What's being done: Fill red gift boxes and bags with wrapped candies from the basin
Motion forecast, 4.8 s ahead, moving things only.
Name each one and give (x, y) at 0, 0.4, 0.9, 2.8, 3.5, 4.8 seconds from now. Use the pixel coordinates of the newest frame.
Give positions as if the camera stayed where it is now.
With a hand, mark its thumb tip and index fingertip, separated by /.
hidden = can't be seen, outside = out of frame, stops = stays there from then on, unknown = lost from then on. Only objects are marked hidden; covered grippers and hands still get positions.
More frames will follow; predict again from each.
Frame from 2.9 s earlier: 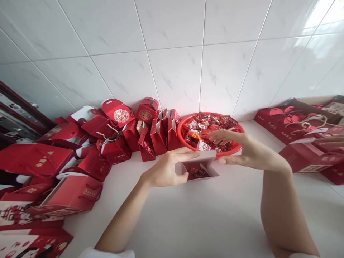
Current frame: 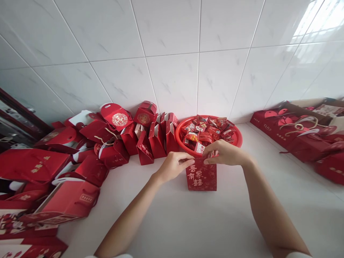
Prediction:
red floral paper gift bag: (202, 173) (203, 174) (207, 179) (284, 141) stops
red floral paper gift bag: (145, 149) (145, 149) (145, 149) (143, 150) (185, 177) (198, 183)
left hand: (195, 161)/(197, 162) (198, 165)/(200, 168) (203, 168)/(203, 173) (143, 142)/(142, 135) (169, 151)/(176, 155) (189, 160)/(196, 157)
right hand: (204, 162)/(204, 163) (207, 164)/(210, 169) (216, 165)/(212, 165) (280, 133)/(300, 121) (192, 156)/(198, 162) (214, 137)/(208, 132)

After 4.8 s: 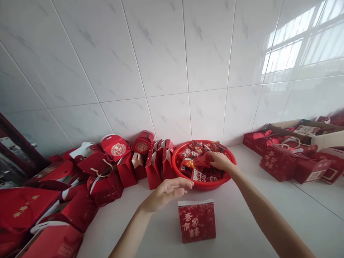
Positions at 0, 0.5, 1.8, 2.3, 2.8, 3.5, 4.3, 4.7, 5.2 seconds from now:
handful of red and orange wrapped candies: (203, 160) (209, 156) (208, 161) (205, 162) (197, 156) (198, 155) (198, 155) (198, 156) (197, 157)
left hand: (186, 190)/(193, 187) (198, 161)/(197, 156) (203, 158)/(202, 156) (206, 160)/(205, 156) (195, 152)/(195, 147) (195, 152)/(195, 147) (196, 153)/(196, 147) (195, 153)/(196, 147) (195, 156)/(201, 153)
right hand: (211, 162)/(205, 157) (212, 150)/(207, 152) (209, 153)/(210, 155) (209, 153)/(208, 155) (219, 156)/(218, 155) (218, 154)/(219, 143) (218, 151)/(214, 149) (213, 160)/(209, 159) (203, 157)/(203, 155)

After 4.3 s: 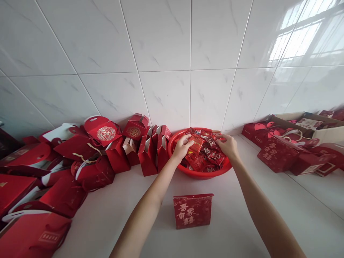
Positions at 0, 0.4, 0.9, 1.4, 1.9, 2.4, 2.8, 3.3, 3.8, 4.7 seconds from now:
left hand: (193, 141)/(193, 135) (192, 141)/(194, 135) (192, 144)/(199, 141) (197, 140)/(197, 142) (195, 139)/(196, 142) stops
right hand: (216, 140)/(212, 138) (210, 149)/(206, 148) (202, 146)/(201, 144) (211, 147)/(208, 142) (215, 148)/(210, 142) (219, 153)/(216, 152) (215, 141)/(219, 144) (220, 136)/(223, 138) (212, 166)/(211, 157) (220, 137)/(218, 139)

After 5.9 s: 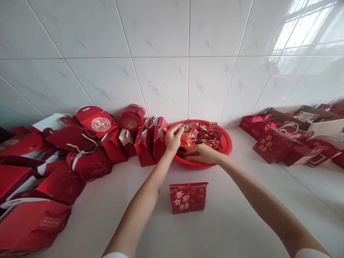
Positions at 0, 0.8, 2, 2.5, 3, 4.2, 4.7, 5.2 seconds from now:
right hand: (189, 158)/(184, 158) (197, 148)/(196, 149) (193, 162)/(196, 162) (191, 159)/(194, 162) (195, 161)/(196, 162) (199, 145)/(194, 144) (192, 153)/(186, 155) (195, 147)/(192, 149)

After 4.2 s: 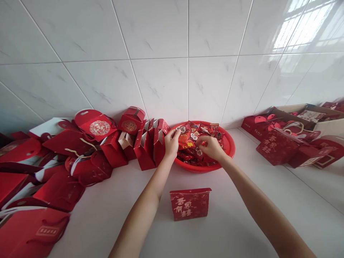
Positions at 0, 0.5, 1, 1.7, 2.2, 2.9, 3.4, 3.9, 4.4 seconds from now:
left hand: (181, 129)/(181, 135) (183, 130)/(181, 137) (182, 129)/(181, 135) (176, 128)/(176, 132) (177, 128)/(177, 132) (172, 127)/(173, 129) stops
right hand: (201, 147)/(195, 146) (194, 156)/(187, 157) (196, 149)/(193, 152) (185, 148)/(185, 148) (189, 145)/(190, 148) (194, 142)/(187, 142) (184, 152)/(180, 148) (176, 149)/(176, 146) (178, 145)/(177, 144)

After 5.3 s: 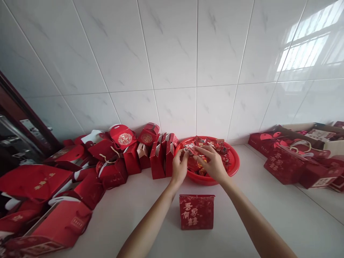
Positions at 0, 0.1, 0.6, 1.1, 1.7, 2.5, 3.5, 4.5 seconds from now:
red floral paper gift bag: (197, 212) (197, 212) (197, 212) (197, 212) (201, 208) (199, 194) (202, 201) (204, 197)
handful of red and orange wrapped candies: (189, 156) (188, 157) (185, 160) (181, 182) (176, 192) (183, 189) (184, 198) (180, 200)
small bunch of red wrapped candies: hidden hidden (197, 159) (201, 167) (208, 185) (200, 168) (204, 170) (205, 162)
left hand: (189, 150)/(190, 151) (187, 151)/(188, 152) (186, 157)/(184, 148) (185, 172)/(190, 170) (195, 183)/(191, 189) (191, 187)/(194, 177) (183, 201)/(189, 203) (188, 201)/(193, 197)
right hand: (196, 153)/(194, 148) (195, 154)/(191, 150) (194, 160)/(194, 157) (203, 170)/(209, 171) (204, 194)/(209, 192) (199, 169)/(218, 171) (201, 176)/(211, 178) (202, 160)/(208, 165)

